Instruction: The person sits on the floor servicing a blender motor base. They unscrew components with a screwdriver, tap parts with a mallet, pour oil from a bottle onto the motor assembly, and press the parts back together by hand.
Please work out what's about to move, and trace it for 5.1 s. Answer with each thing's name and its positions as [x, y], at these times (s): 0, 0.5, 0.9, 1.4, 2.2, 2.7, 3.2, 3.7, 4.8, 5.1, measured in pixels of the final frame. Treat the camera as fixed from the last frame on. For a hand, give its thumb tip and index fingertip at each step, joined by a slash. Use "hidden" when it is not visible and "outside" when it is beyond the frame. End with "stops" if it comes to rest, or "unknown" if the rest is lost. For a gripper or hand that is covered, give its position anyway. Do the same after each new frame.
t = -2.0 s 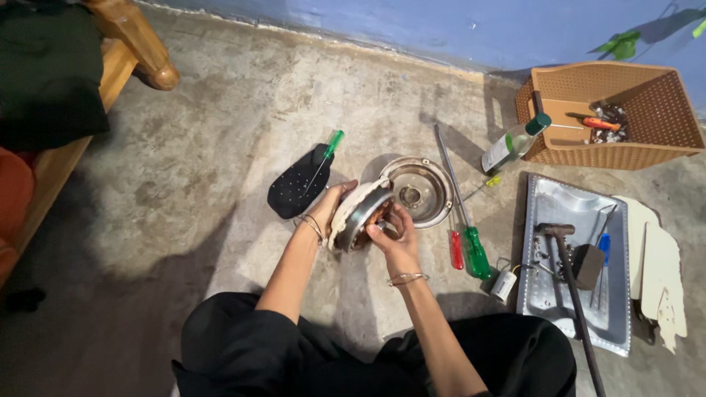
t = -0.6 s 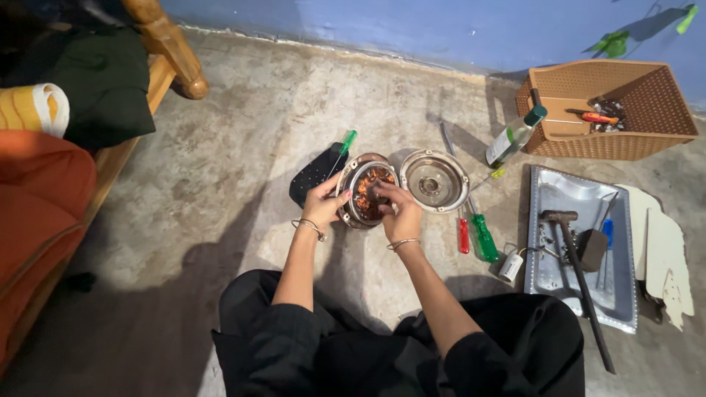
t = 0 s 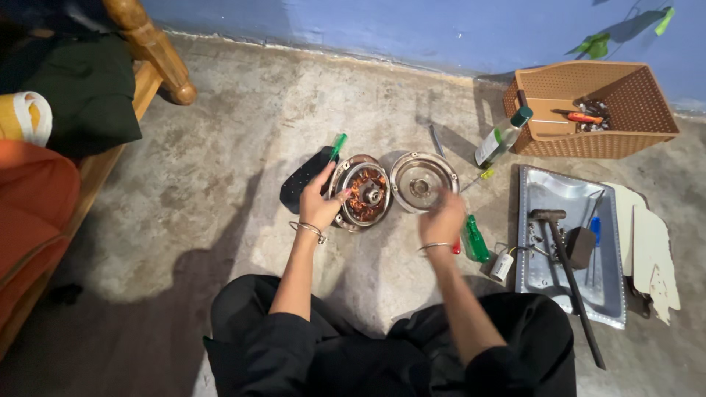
long screwdriver with large green handle: [467, 213] [472, 205] [397, 252] [402, 294] [393, 295] [377, 296] [361, 298] [362, 297] [366, 264] [348, 237]
left hand: [349, 192]/[334, 163] [318, 172]/[305, 162] [354, 193]/[331, 159] [348, 175]/[308, 154] [356, 184]/[330, 158] [356, 184]/[334, 158] [346, 186]/[339, 159] [341, 184]/[339, 163] [361, 152]/[351, 146] [360, 150]/[361, 141]
right hand: [430, 207]/[434, 191] [466, 230]/[480, 233] [389, 278]/[397, 286] [404, 327]/[401, 341] [396, 335]/[392, 357] [377, 326]/[370, 348] [358, 330]/[345, 352] [358, 327]/[344, 349] [361, 277]/[347, 289] [340, 236]/[334, 254]

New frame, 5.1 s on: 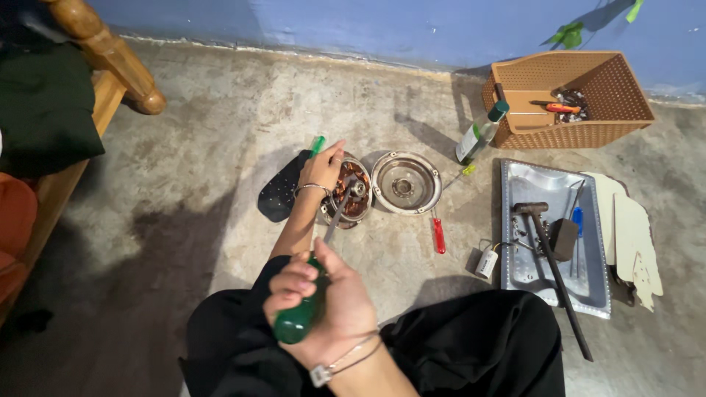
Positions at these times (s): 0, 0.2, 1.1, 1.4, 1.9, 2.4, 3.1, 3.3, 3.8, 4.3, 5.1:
round motor assembly with copper windings: [349, 192] [350, 192] [358, 194] [361, 194] [362, 195] [364, 197] [364, 163] [364, 163] [386, 163] [383, 179] [385, 179]
long screwdriver with large green handle: [321, 249] [311, 259] [396, 286] [427, 280] [414, 239] [374, 264] [401, 281] [428, 214] [448, 230] [474, 184] [466, 169]
left hand: [342, 151]/[342, 142] [352, 159]/[349, 156] [338, 159]/[337, 160] [334, 160]/[336, 164] [337, 159]/[340, 164] [344, 159]/[344, 165] [324, 183]/[328, 183] [340, 178]/[334, 178] [390, 181]/[381, 147] [386, 196]/[372, 164] [372, 144]/[366, 151]
right hand: [319, 244]/[314, 264] [299, 256]/[293, 278] [399, 307]/[395, 334] [439, 289]/[442, 319] [409, 234]/[423, 257] [372, 268]/[364, 293] [400, 321]/[405, 331] [430, 252]/[441, 256] [450, 249]/[455, 265] [485, 185]/[501, 209] [468, 178]/[499, 183]

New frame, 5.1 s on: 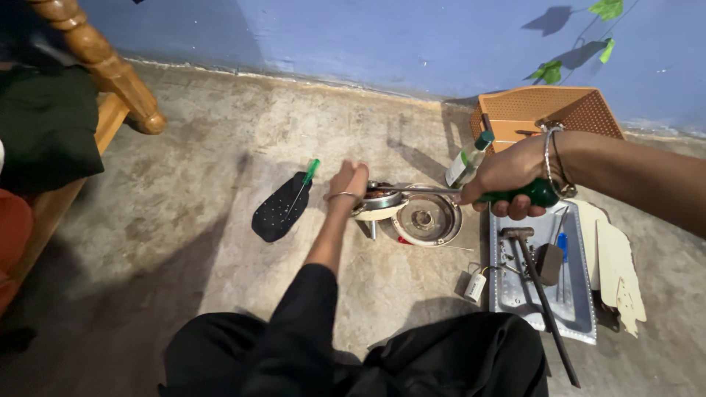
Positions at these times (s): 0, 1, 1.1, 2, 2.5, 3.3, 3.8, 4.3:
round motor assembly with copper windings: [378, 201] [383, 209] [384, 209] [387, 210] [393, 213] [343, 226] [344, 222] [357, 211]
long screwdriver with large green handle: [456, 193] [459, 259] [460, 264] [453, 262] [455, 286] [405, 287] [391, 295] [409, 287]
left hand: [366, 167]/[361, 173] [354, 177]/[355, 195] [355, 176]/[355, 193] [360, 173]/[358, 188] [373, 173]/[369, 184] [326, 188]/[325, 207] [313, 194]/[311, 195] [350, 227]/[341, 201]
right hand: [458, 202]/[487, 207] [482, 302]/[487, 302] [481, 303]/[489, 305] [465, 302]/[485, 315] [465, 325]/[467, 320] [404, 326]/[406, 322] [384, 323]/[389, 327] [409, 321]/[404, 313]

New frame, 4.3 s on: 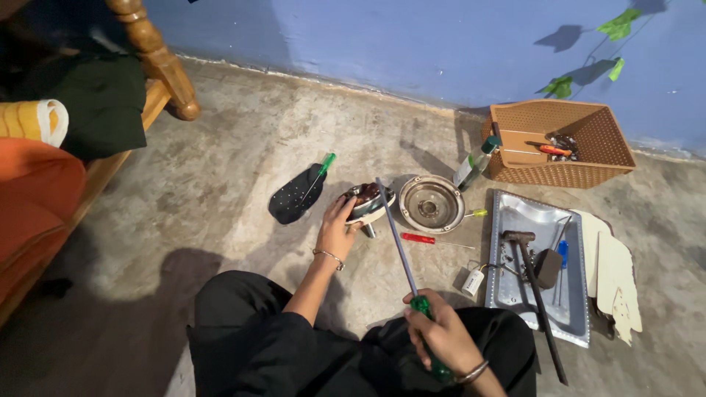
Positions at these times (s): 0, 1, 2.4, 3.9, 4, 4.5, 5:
long screwdriver with large green handle: [410, 279] [418, 207] [405, 189] [391, 183] [392, 182] [367, 170] [371, 175]
dark metal hammer: [535, 287] [535, 287] [521, 268] [480, 266] [490, 270] [451, 254] [470, 250]
left hand: [360, 223]/[353, 197] [363, 221]/[362, 198] [374, 191]/[376, 184] [371, 187]/[375, 181] [370, 186]/[375, 181] [355, 187]/[363, 178] [358, 186]/[369, 179]
right hand: [408, 311]/[404, 304] [445, 208]/[442, 216] [515, 284]/[524, 289] [475, 329]/[483, 329] [480, 331]/[488, 330] [454, 319]/[459, 318] [468, 318]/[472, 319]

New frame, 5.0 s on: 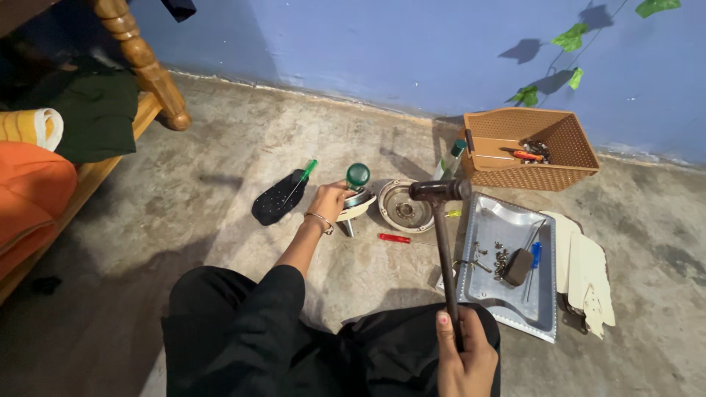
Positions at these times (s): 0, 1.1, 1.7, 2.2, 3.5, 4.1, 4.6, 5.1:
long screwdriver with large green handle: [355, 182] [367, 175] [361, 171] [342, 161] [323, 267] [300, 210] [338, 168] [383, 194]
dark metal hammer: [445, 248] [458, 227] [414, 215] [422, 250] [427, 256] [421, 268] [417, 273] [419, 267]
left hand: [343, 193]/[354, 185] [355, 187]/[359, 182] [353, 187]/[357, 182] [346, 186]/[349, 186] [333, 204]/[338, 199] [342, 183]/[349, 200] [361, 173]/[363, 180] [377, 193]/[372, 193]
right hand: [442, 313]/[447, 315] [428, 291]/[421, 299] [421, 283]/[423, 291] [419, 307]/[409, 319] [426, 316]/[415, 329] [423, 323]/[413, 340] [420, 327]/[411, 344] [421, 321]/[410, 337]

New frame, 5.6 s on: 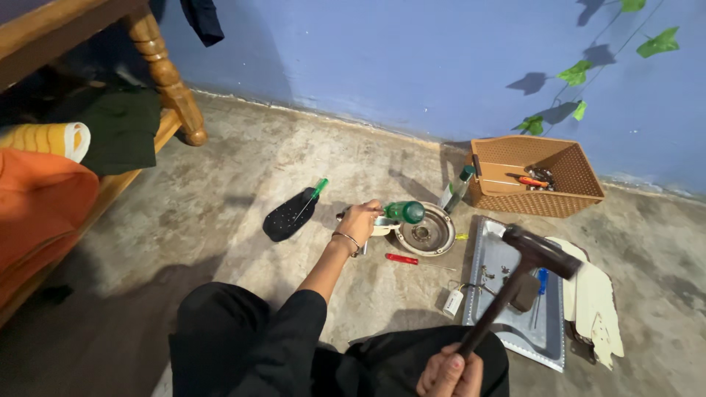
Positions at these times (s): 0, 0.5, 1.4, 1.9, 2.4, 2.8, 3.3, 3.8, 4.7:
round motor assembly with copper windings: [372, 223] [370, 221] [370, 225] [370, 225] [370, 225] [374, 228] [370, 254] [365, 253] [364, 251]
long screwdriver with large green handle: [387, 210] [386, 218] [316, 244] [327, 276] stops
dark metal hammer: [507, 292] [432, 267] [471, 286] [492, 280] [488, 282] [486, 276] stops
left hand: [374, 215]/[380, 211] [374, 214]/[376, 212] [327, 223]/[331, 213] [317, 238]/[322, 240] [338, 216]/[329, 210] [369, 217]/[364, 230] [369, 256]/[362, 223] [357, 242]/[356, 231] [352, 240]/[354, 233]
right hand: [458, 358]/[447, 352] [428, 339]/[430, 336] [457, 289]/[449, 296] [485, 285]/[482, 304] [478, 289]/[484, 309] [485, 279]/[497, 286] [394, 261]/[391, 258] [364, 273]/[380, 261] [349, 283]/[366, 243]

